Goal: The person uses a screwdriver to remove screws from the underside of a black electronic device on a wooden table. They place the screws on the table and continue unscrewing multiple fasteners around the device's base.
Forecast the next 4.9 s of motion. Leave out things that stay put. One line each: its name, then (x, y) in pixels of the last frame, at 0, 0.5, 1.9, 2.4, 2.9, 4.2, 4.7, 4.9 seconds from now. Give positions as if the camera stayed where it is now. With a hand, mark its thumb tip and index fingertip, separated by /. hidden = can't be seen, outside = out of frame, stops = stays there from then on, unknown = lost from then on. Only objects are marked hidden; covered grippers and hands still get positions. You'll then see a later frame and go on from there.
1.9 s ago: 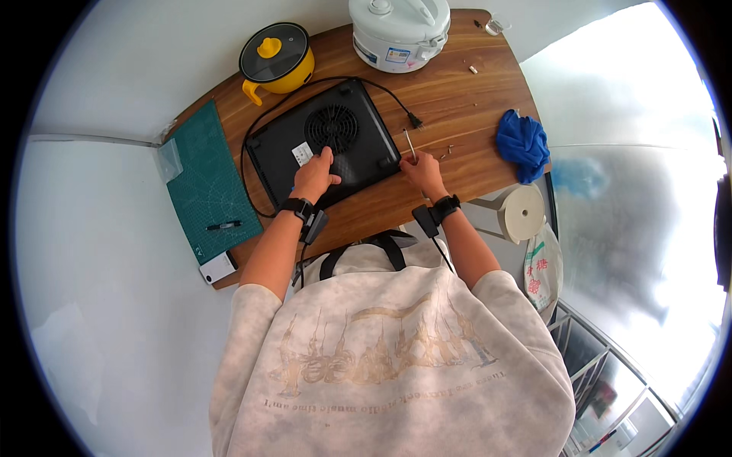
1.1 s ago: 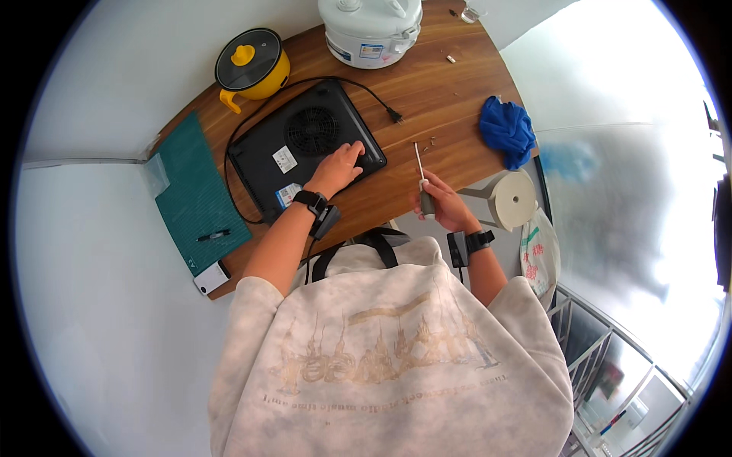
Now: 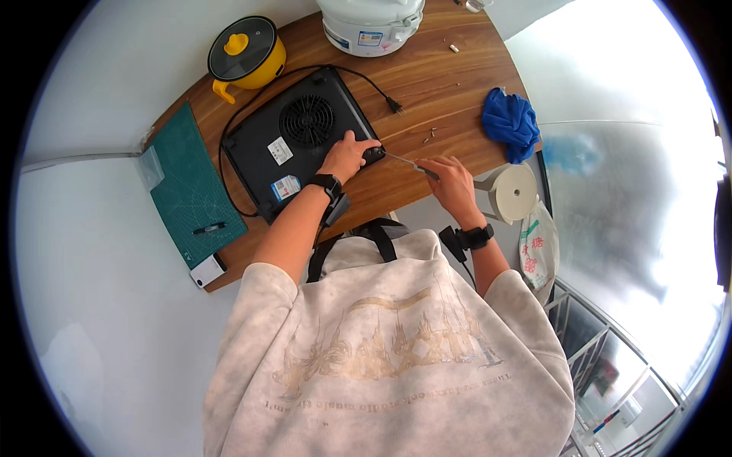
screwdriver with gray and white handle: (421, 169) (421, 167) (413, 154) (394, 138) (383, 150) (419, 170) (426, 158) (427, 151)
right hand: (430, 178)/(421, 163) (430, 175)/(420, 161) (425, 166)/(407, 157) (404, 155)/(382, 144) (389, 166)/(385, 159) (422, 178)/(431, 173) (438, 165)/(430, 156) (437, 155)/(429, 147)

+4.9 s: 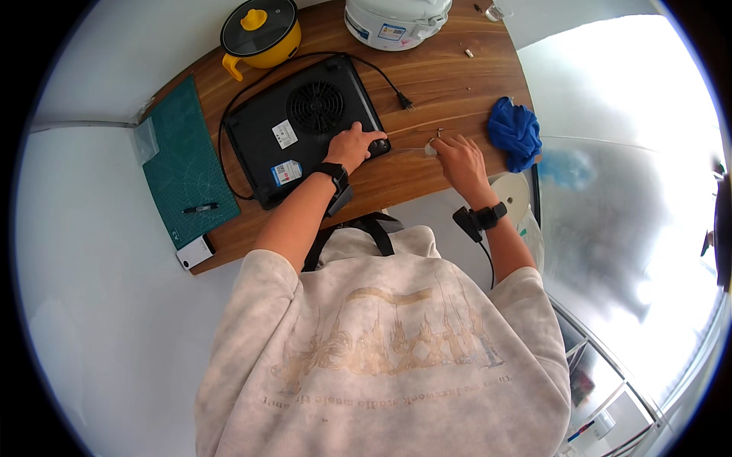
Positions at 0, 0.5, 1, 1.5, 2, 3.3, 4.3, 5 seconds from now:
screwdriver with gray and white handle: (433, 150) (430, 141) (429, 137) (417, 131) (409, 128) (430, 140) (413, 127) (400, 117)
right hand: (443, 155)/(436, 147) (442, 147)/(431, 136) (443, 143)/(431, 134) (427, 134)/(420, 131) (413, 140)/(418, 142) (439, 148)/(430, 139) (421, 130)/(413, 127) (411, 117)/(411, 116)

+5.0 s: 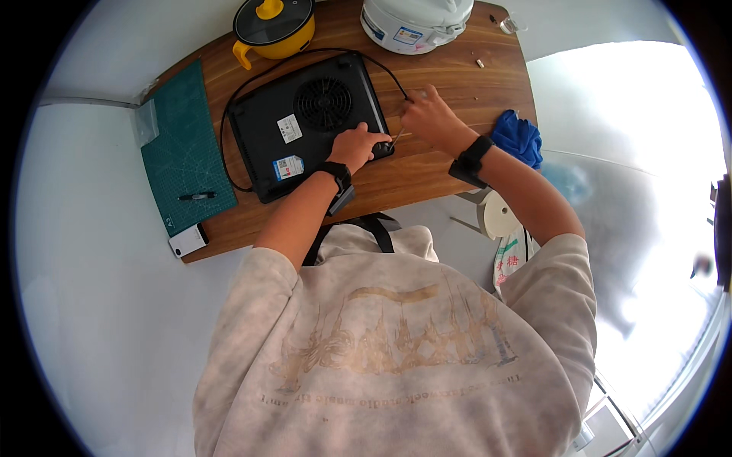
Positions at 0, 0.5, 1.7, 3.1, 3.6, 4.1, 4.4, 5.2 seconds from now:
screwdriver with gray and white handle: (407, 121) (423, 158) (436, 161) (435, 147) (432, 143) (422, 143) (411, 179) (434, 175)
right hand: (418, 122)/(418, 121) (425, 161)/(431, 164) (441, 166)/(440, 156) (438, 154)/(438, 147) (435, 147)/(441, 147) (428, 152)/(429, 151) (409, 173)/(418, 179) (434, 182)/(436, 172)

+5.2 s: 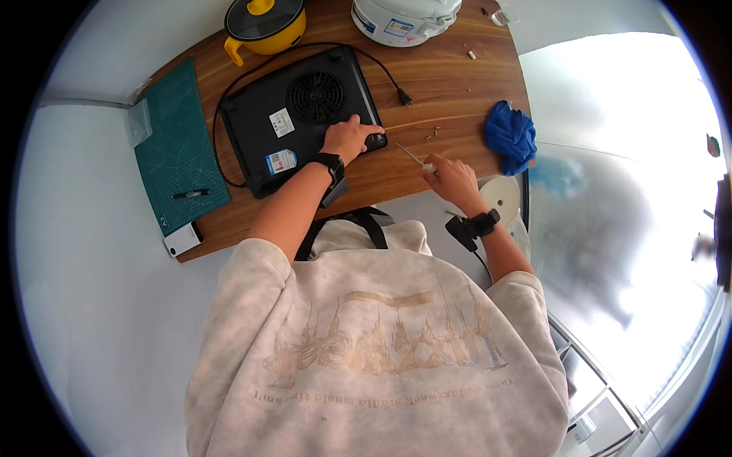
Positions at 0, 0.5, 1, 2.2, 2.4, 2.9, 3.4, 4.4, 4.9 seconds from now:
screwdriver with gray and white handle: (428, 167) (429, 144) (426, 140) (395, 173) (392, 166) (410, 172) (430, 161) (430, 157) (428, 147)
left hand: (361, 146)/(380, 130) (361, 147)/(380, 131) (362, 147)/(381, 130) (362, 148)/(381, 132) (362, 149)/(381, 131) (361, 147)/(381, 130) (363, 142)/(366, 130) stops
right hand: (428, 173)/(429, 164) (435, 150)/(422, 140) (432, 147)/(418, 138) (396, 174)/(397, 177) (392, 152)/(385, 161) (408, 171)/(408, 170) (430, 168)/(428, 155) (433, 164)/(426, 155) (434, 155)/(421, 146)

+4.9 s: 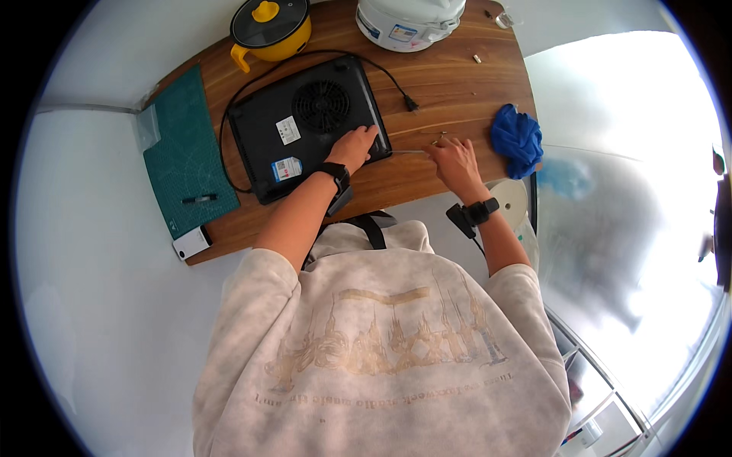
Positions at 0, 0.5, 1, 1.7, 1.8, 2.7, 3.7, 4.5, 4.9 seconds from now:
screwdriver with gray and white handle: (433, 152) (426, 138) (406, 185) (431, 171) (436, 163) (431, 140) (423, 136) (404, 168) (433, 173)
right hand: (440, 160)/(427, 151) (430, 146)/(424, 143) (403, 187)/(406, 188) (431, 178)/(428, 169) (437, 171)/(430, 160) (435, 147)/(423, 139) (425, 143)/(425, 143) (405, 156)/(395, 164) (433, 179)/(425, 167)

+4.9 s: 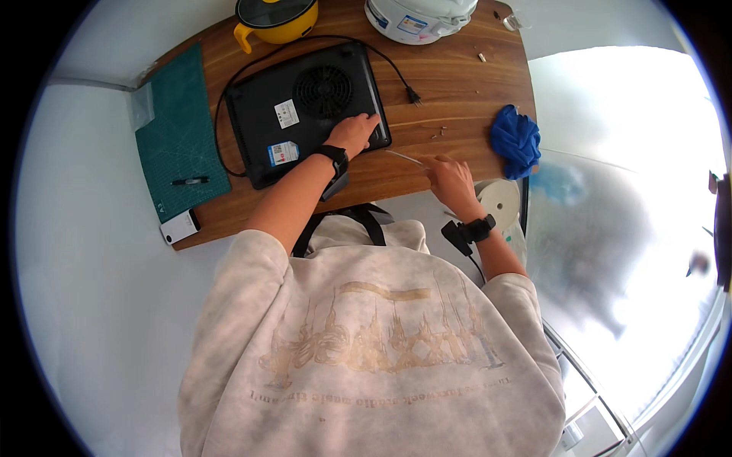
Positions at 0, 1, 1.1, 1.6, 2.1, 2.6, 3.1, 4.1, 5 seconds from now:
screwdriver with gray and white handle: (431, 168) (431, 143) (427, 141) (415, 172) (390, 171) (432, 163) (430, 152) (430, 142) (407, 163)
right hand: (431, 174)/(424, 162) (435, 150)/(424, 142) (428, 147)/(423, 146) (408, 168)/(415, 170) (394, 158)/(383, 162) (433, 171)/(429, 157) (429, 159)/(421, 150) (432, 148)/(427, 145) (412, 151)/(397, 152)

